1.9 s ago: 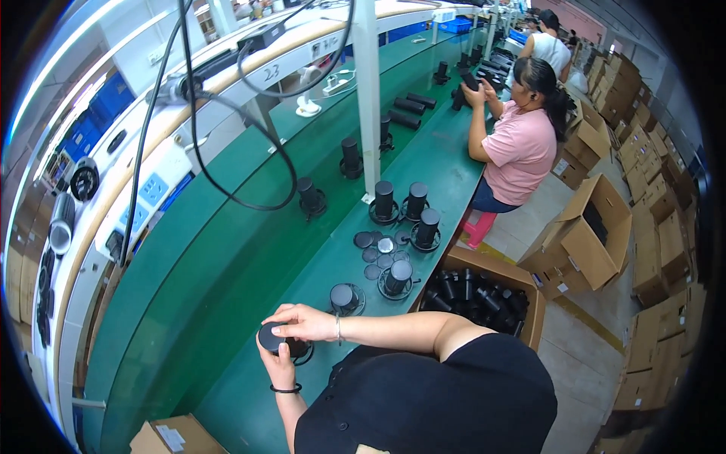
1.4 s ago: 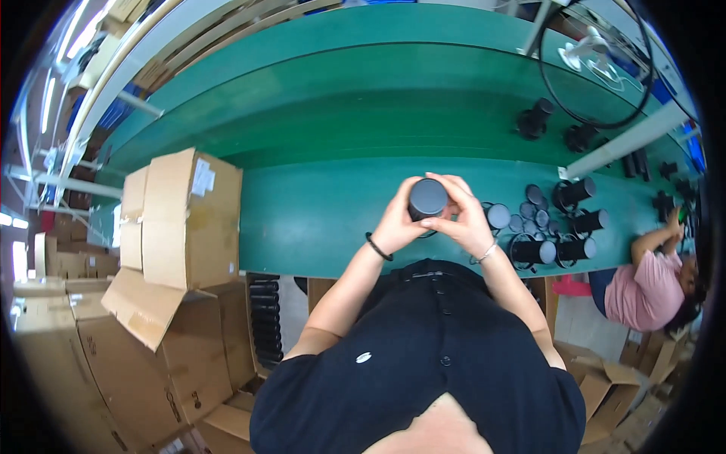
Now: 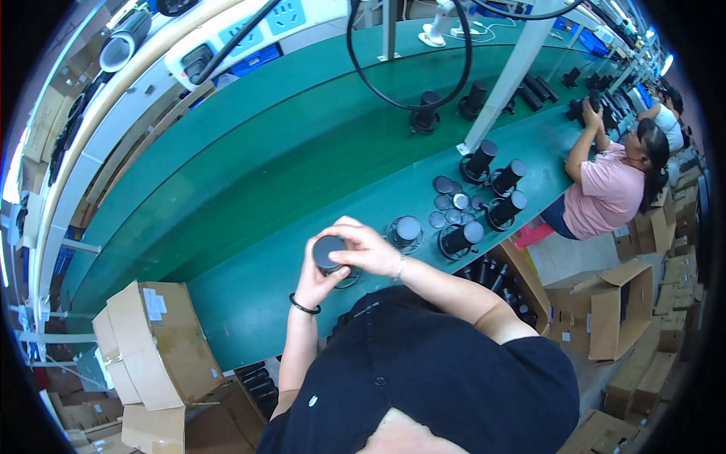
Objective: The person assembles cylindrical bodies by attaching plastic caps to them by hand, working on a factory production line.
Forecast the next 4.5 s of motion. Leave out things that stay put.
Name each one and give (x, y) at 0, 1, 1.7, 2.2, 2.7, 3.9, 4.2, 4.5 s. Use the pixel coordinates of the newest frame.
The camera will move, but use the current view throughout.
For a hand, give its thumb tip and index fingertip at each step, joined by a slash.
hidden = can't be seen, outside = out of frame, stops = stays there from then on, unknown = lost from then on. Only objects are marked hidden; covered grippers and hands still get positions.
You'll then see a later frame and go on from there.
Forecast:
black cylinder with ring base: (332, 257) (369, 133) (376, 133) stops
black cylinder with ring base: (405, 233) (405, 233) (405, 233) (370, 252) (337, 268) (359, 148) stops
black cylinder with ring base: (459, 239) (459, 239) (459, 239) (453, 237) (386, 222) (309, 267) (316, 268) (320, 268)
left hand: (348, 269)/(327, 235) (376, 145)/(357, 124) (411, 250)/(405, 212) (357, 251)/(365, 222) (326, 261)/(325, 241) (344, 273)/(322, 245) (346, 278)/(331, 249) (344, 279)/(326, 253)
right hand: (332, 256)/(321, 235) (414, 275)/(407, 262) (420, 256)/(419, 249) (462, 244)/(467, 214) (395, 229)/(402, 194) (334, 252)/(318, 230) (342, 274)/(321, 243) (334, 271)/(320, 249)

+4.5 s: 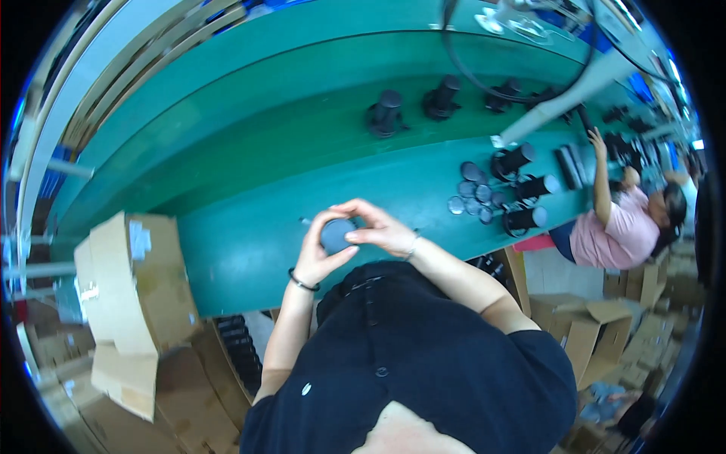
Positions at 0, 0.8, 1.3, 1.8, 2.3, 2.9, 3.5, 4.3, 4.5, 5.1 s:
black cylinder with ring base: (337, 236) (339, 226) (305, 163) (300, 133) (291, 132) (298, 133) (298, 133) (314, 127) (312, 127) (333, 128)
left hand: (356, 250)/(343, 218) (343, 231)/(328, 202) (305, 155)/(287, 142) (301, 128)/(279, 118) (302, 127)/(277, 114) (292, 156)/(270, 146) (300, 252)/(300, 249) (312, 334)/(312, 334) (324, 346)/(326, 345) (327, 328)/(327, 327)
right hand: (348, 239)/(336, 211) (400, 230)/(402, 222) (404, 236)/(408, 233) (403, 237)/(407, 234) (409, 236)/(413, 234) (409, 237)/(413, 235) (413, 233)/(418, 232) (301, 112)/(299, 93) (312, 94)/(313, 89) (322, 97)/(327, 88)

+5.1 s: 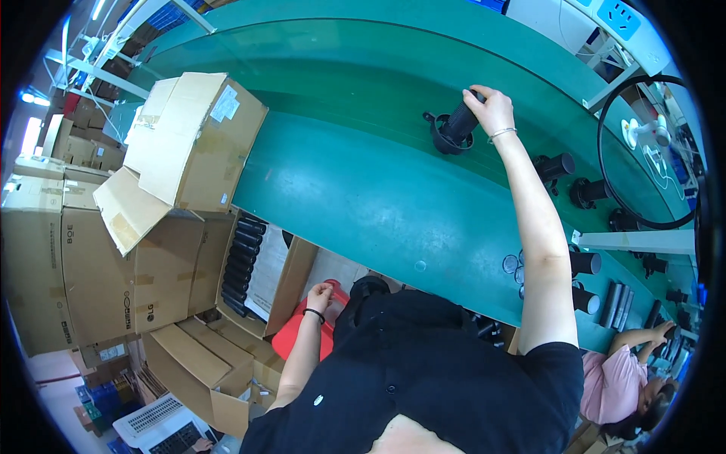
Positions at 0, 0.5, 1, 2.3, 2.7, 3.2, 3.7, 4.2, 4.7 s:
black cylinder with ring base: (457, 125) (444, 153) stops
left hand: (330, 287)/(330, 286) (340, 326)/(338, 328) (338, 302)/(338, 303) (260, 263)/(259, 265) (245, 255)/(241, 264) (244, 254)/(243, 259) (241, 248)/(249, 254) (236, 253)/(248, 252) (242, 256)/(251, 254)
right hand: (464, 93)/(471, 89) (482, 97)/(490, 84) (384, 214)/(383, 212) (270, 206)/(268, 193) (258, 221)/(259, 209) (253, 225)/(258, 211) (248, 226)/(252, 220) (246, 236)/(249, 227) (255, 225)/(261, 229)

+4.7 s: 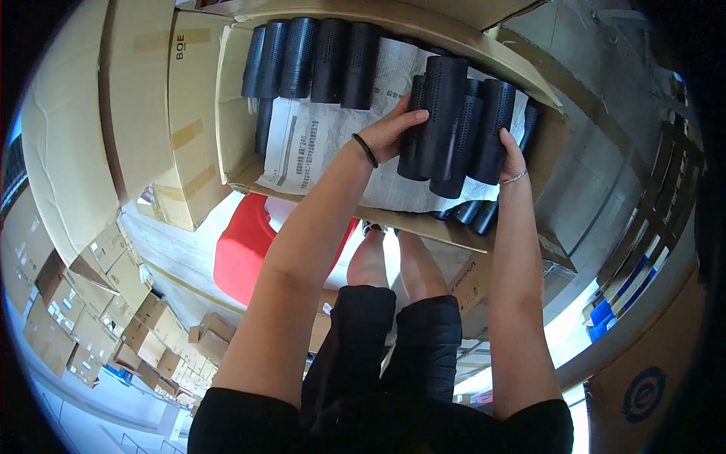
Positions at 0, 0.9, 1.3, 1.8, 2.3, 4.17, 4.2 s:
bunch of black tubes: (454, 125) (383, 346) outside (483, 446) (504, 427) (514, 446) (514, 449)
left hand: (427, 115)/(421, 94) (326, 363)/(363, 289) outside/(433, 429) (510, 441)/(497, 421) (527, 427)/(528, 399) (543, 436)/(546, 425) (546, 438)/(546, 429)
right hand: (500, 129)/(483, 126) (462, 332)/(436, 302) outside/(454, 437) (480, 451)/(487, 434) (493, 433)/(498, 418) (501, 435)/(515, 439) (501, 438)/(515, 443)

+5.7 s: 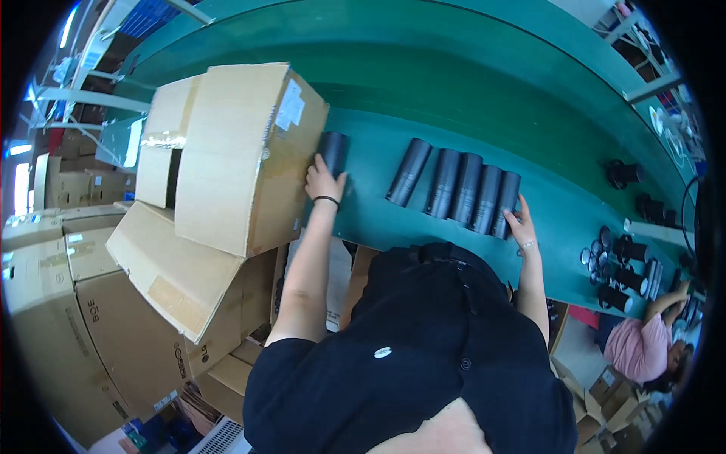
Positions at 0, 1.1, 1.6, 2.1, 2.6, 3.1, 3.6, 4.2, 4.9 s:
bunch of black tubes: (456, 187) (444, 183) (433, 181) (444, 184) (464, 190) (515, 211) stops
left hand: (345, 173)/(318, 154) (384, 164)/(364, 151) (378, 167)/(365, 157) (373, 173)/(361, 162) (388, 200)/(383, 183) (474, 206)/(466, 190) (491, 194)/(479, 178) (479, 197)/(468, 191) (492, 226)/(501, 207)
right hand: (505, 212)/(520, 195) (503, 206)/(515, 192) (486, 195)/(501, 177) (489, 198)/(502, 186) (466, 209)/(492, 182) (490, 240)/(487, 200) (498, 242)/(493, 208) (495, 241)/(485, 215) (476, 219)/(483, 197)

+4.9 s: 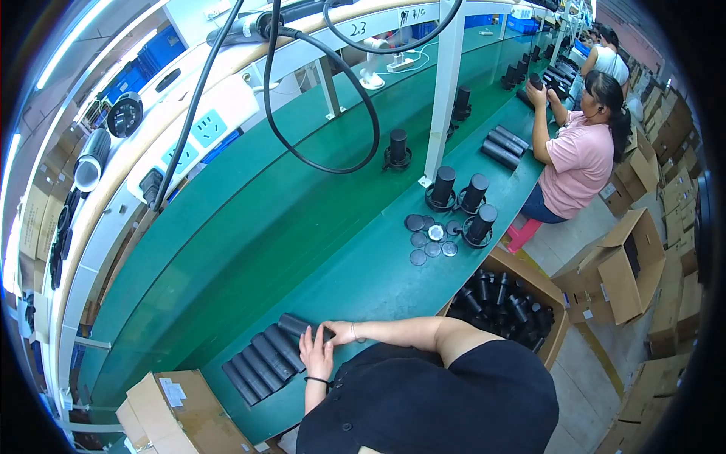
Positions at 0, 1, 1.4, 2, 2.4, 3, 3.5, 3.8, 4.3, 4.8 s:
black cylinder with ring base: (441, 190) (431, 189) (349, 194) (349, 181) stops
black cylinder with ring base: (473, 194) (473, 194) (473, 194) (473, 194) (469, 199) (447, 189) (324, 215) (321, 211) (318, 202) (318, 202)
black cylinder with ring base: (480, 226) (480, 226) (480, 226) (480, 226) (480, 226) (480, 226) (480, 226) (480, 226) (480, 226) (447, 226)
right hand: (325, 347)/(320, 327) (436, 176)/(437, 158) (361, 184)/(359, 165) (413, 168)/(412, 163) (471, 186)/(473, 173) (450, 178)/(447, 165) (328, 209)/(320, 193) (320, 207)/(313, 193) (462, 210)/(465, 187) (451, 212)/(456, 194)

